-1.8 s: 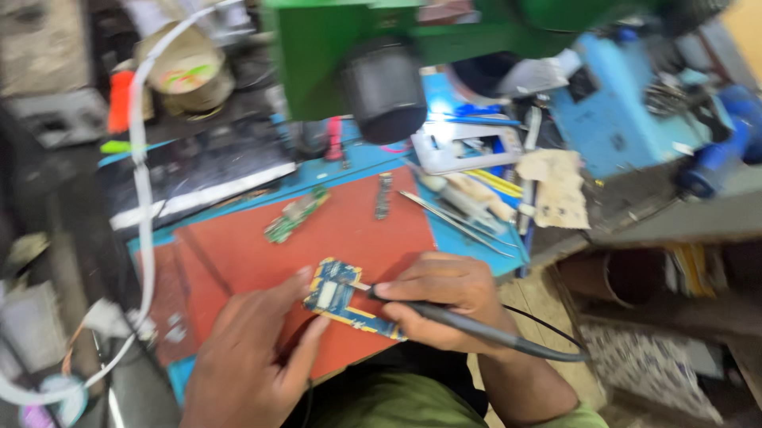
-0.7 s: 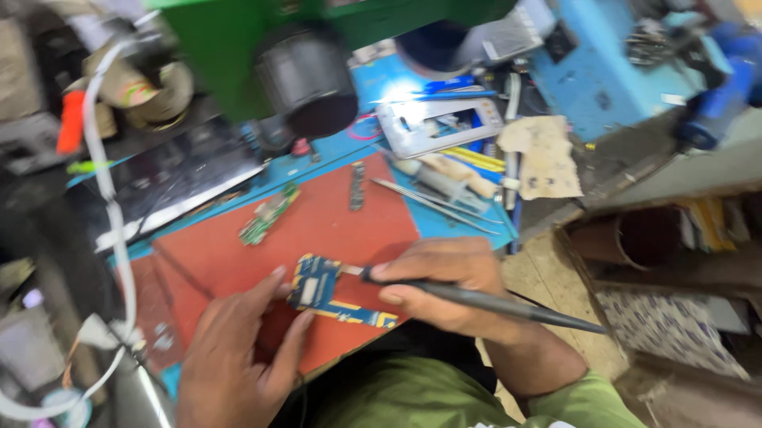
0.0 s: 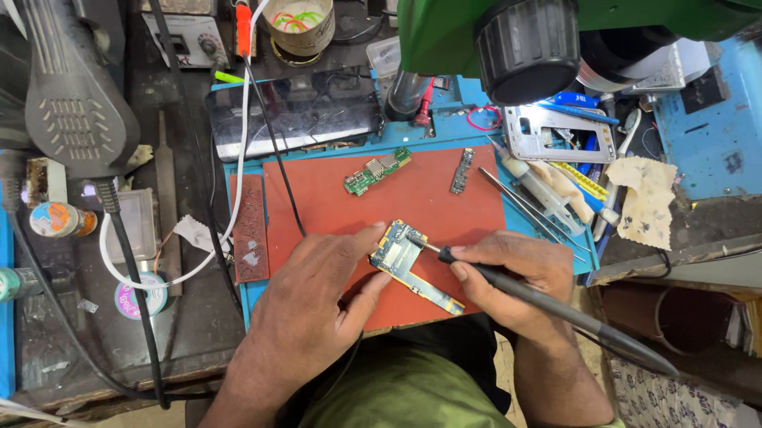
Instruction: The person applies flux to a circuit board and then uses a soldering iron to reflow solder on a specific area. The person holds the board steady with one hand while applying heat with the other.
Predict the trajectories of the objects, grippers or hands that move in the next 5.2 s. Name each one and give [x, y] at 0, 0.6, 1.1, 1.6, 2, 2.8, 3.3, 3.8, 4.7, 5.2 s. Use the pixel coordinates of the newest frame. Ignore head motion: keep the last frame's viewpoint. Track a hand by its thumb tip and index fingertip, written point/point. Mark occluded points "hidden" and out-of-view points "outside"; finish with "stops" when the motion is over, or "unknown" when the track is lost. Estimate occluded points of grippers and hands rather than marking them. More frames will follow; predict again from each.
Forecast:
black soldering iron: [536, 298] [536, 297] [536, 294] [537, 296] [537, 294] [533, 296] [526, 303] [520, 307] [534, 295] [526, 300]
right hand: [456, 264]/[460, 248] [456, 266]/[460, 245] [457, 264]/[459, 246] [458, 259]/[462, 241] [457, 259]/[461, 241] [464, 259]/[462, 242] [457, 270]/[460, 249] [459, 280]/[454, 262] [466, 269]/[469, 247] [457, 270]/[461, 248]

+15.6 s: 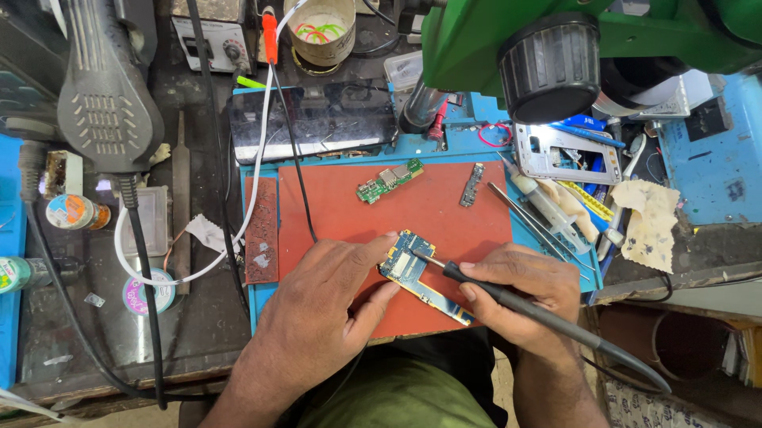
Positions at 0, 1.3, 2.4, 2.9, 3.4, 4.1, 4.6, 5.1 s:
black soldering iron: [536, 313] [540, 303] [504, 337] [504, 336] [504, 335] [503, 337] [503, 338] [498, 342]
left hand: [393, 295]/[390, 237] [392, 294]/[389, 235] [405, 312]/[374, 213] [405, 312]/[374, 213] [405, 312]/[374, 214] [408, 316]/[372, 208] stops
right hand: [466, 284]/[468, 262] [474, 275]/[478, 252] [436, 294]/[441, 271] [435, 293]/[441, 268] [435, 292]/[440, 267] [436, 294]/[441, 269] [434, 294]/[439, 269] [435, 296]/[439, 275]

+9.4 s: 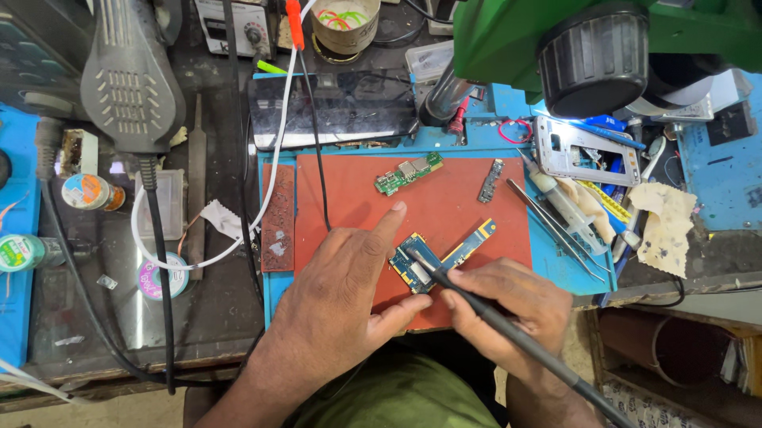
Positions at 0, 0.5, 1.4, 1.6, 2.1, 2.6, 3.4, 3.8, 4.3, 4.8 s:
blue L-shaped circuit board: [423, 265] [424, 264] [423, 264] [423, 264] [423, 264] [423, 265] [419, 271] [423, 285] stops
black soldering iron: [514, 334] [519, 332] [517, 332] [516, 332] [521, 330] [521, 331] [554, 331] [541, 334] stops
left hand: [424, 310]/[394, 209] [424, 310]/[394, 207] [424, 310]/[396, 209] [424, 310]/[396, 209] [424, 310]/[394, 209] [425, 310]/[396, 208] [411, 298]/[401, 203] [396, 309]/[414, 210] stops
right hand: [451, 290]/[460, 268] [451, 289]/[459, 264] [449, 286]/[459, 261] [450, 287]/[458, 263] [454, 289]/[462, 264] [456, 285]/[464, 261] [500, 306]/[501, 279] [479, 309]/[481, 284] [476, 306]/[480, 278] [475, 303]/[482, 277]

